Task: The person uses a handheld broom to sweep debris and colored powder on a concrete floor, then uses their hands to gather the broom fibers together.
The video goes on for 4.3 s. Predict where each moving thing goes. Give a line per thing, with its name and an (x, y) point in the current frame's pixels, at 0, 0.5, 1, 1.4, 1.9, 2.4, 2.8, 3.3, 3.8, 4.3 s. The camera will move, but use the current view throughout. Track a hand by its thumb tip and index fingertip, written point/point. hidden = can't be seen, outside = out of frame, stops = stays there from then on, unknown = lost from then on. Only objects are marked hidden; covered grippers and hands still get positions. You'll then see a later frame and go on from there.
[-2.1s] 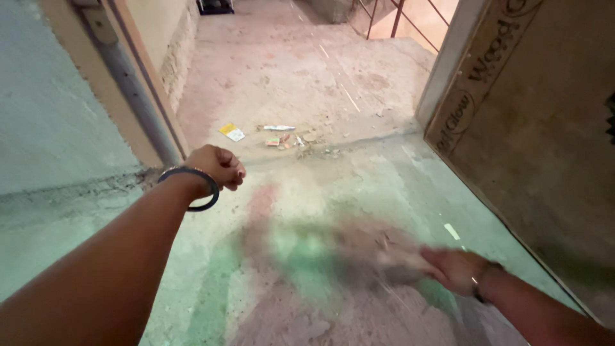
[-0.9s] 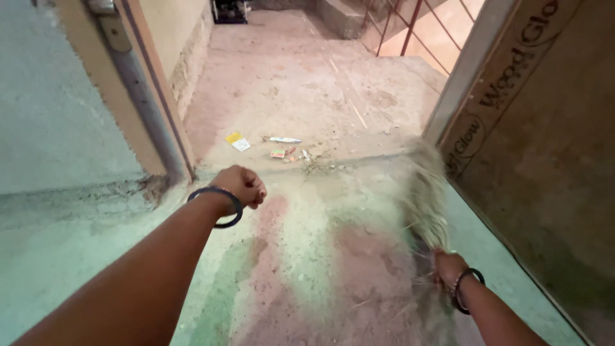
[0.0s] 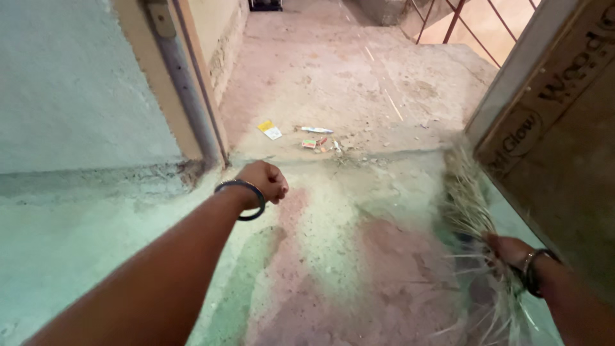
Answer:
dried palm-leaf hand broom: (473, 213) (479, 209) (397, 299) (405, 310) (377, 252) (354, 237) (391, 177) (411, 173) (363, 87) (316, 94)
left hand: (284, 188)/(284, 193) (285, 185)/(284, 190) (283, 177)/(283, 182) (288, 178)/(286, 184) (286, 176)/(284, 181) (277, 179)/(276, 184) (285, 167)/(286, 173) (301, 158)/(296, 164) (245, 128)/(240, 134) (237, 132)/(237, 141)
right hand: (491, 228)/(494, 247) (493, 235)/(484, 249) (460, 311)/(457, 288) (471, 313)/(467, 292) (430, 273)/(445, 265) (396, 250)/(410, 246) (419, 186)/(442, 179) (444, 176)/(476, 172) (402, 91)/(430, 75) (346, 90)/(373, 74)

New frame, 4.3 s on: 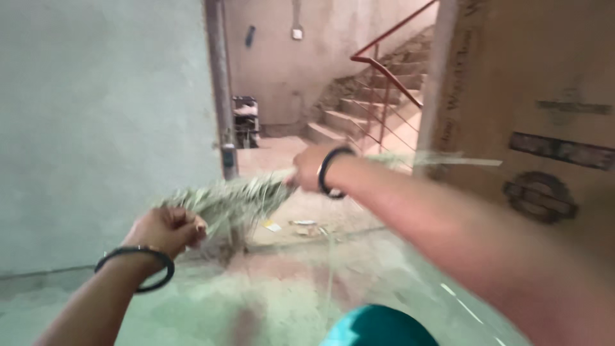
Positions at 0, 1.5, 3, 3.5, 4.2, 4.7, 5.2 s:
dried palm-leaf hand broom: (264, 188) (307, 251) (279, 232) (211, 265) (221, 173) (221, 208) (204, 226)
left hand: (200, 224)/(200, 232) (183, 262)/(187, 264) (150, 267)/(154, 267) (147, 263)/(151, 263) (148, 258)/(153, 257) (138, 249)/(142, 250) (128, 250)/(132, 251)
right hand: (286, 184)/(303, 171) (326, 270)/(340, 265) (311, 267)/(314, 274) (232, 311)/(233, 309) (223, 207)/(216, 212) (224, 227)/(214, 241) (210, 226)/(196, 243)

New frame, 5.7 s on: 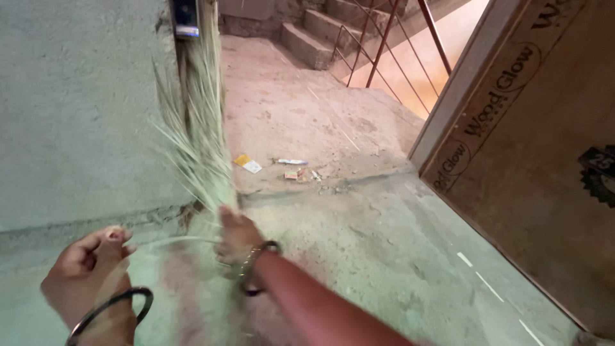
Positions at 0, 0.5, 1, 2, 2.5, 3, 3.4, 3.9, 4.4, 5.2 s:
dried palm-leaf hand broom: (209, 163) (221, 206) (130, 218) (295, 252) (311, 273) (326, 265) (387, 332) (371, 261) (340, 287) (361, 250)
left hand: (115, 230)/(118, 229) (127, 226)/(133, 227) (103, 224)/(110, 218) (169, 251)/(172, 255) (212, 268)/(206, 274) (225, 262)/(220, 265) (235, 265)/(230, 268) (225, 261)/(221, 264) (212, 253)/(210, 255) (276, 246)/(272, 247)
right hand: (221, 199)/(215, 214) (245, 285)/(261, 269) (177, 286)/(187, 271) (346, 276)/(353, 259) (359, 296)/(370, 282) (357, 294)/(365, 309) (342, 301)/(336, 308) (354, 281)/(343, 293) (383, 297)/(392, 283) (389, 255)/(411, 252)

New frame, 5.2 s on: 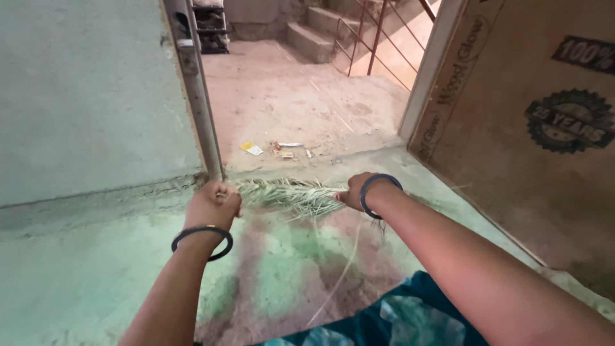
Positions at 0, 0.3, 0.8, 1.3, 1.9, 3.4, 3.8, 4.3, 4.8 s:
dried palm-leaf hand broom: (312, 198) (333, 186) (329, 201) (324, 236) (315, 221) (307, 208) (318, 201) (317, 188) (314, 195)
left hand: (234, 196)/(232, 199) (252, 176)/(249, 179) (280, 158)/(278, 163) (269, 155)/(268, 159) (261, 169)/(260, 172) (258, 150)/(259, 153) (257, 156)/(257, 158) (262, 152)/(263, 155) (273, 153)/(273, 156)
right hand: (334, 196)/(355, 193) (344, 182)/(368, 176) (344, 199)/(357, 194) (358, 232)/(375, 236) (354, 229)/(364, 230) (333, 231)/(345, 226) (345, 223)/(353, 235) (328, 212)/(323, 225) (334, 220)/(333, 236)

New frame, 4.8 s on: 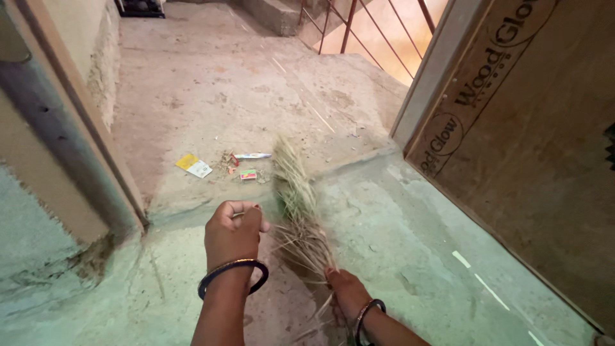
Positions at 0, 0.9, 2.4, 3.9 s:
dried palm-leaf hand broom: (307, 233) (324, 284) (328, 227) (314, 231)
left hand: (258, 208)/(258, 209) (249, 209)/(250, 209) (247, 205)/(249, 208) (226, 203)/(227, 204)
right hand: (334, 269)/(332, 290) (375, 293)/(376, 289) (359, 247)/(363, 262) (329, 253)/(330, 274)

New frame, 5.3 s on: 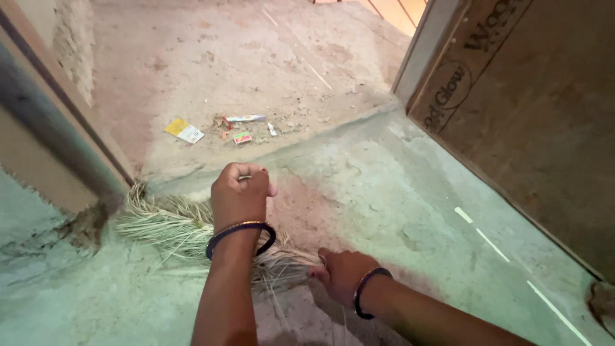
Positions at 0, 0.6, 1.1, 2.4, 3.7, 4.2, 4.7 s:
dried palm-leaf hand broom: (261, 255) (282, 249) (291, 234) (337, 278) (314, 188) (328, 190) (416, 216)
left hand: (263, 169)/(263, 173) (278, 169)/(278, 171) (266, 173)/(265, 175) (275, 185)/(271, 188) (278, 187)/(276, 190) (272, 185)/(269, 188) (269, 197)/(266, 202)
right hand: (313, 267)/(329, 261) (319, 268)/(321, 247) (334, 256)/(339, 240) (408, 287)/(399, 263) (327, 220)/(319, 227) (334, 215)/(326, 227) (376, 227)/(367, 229)

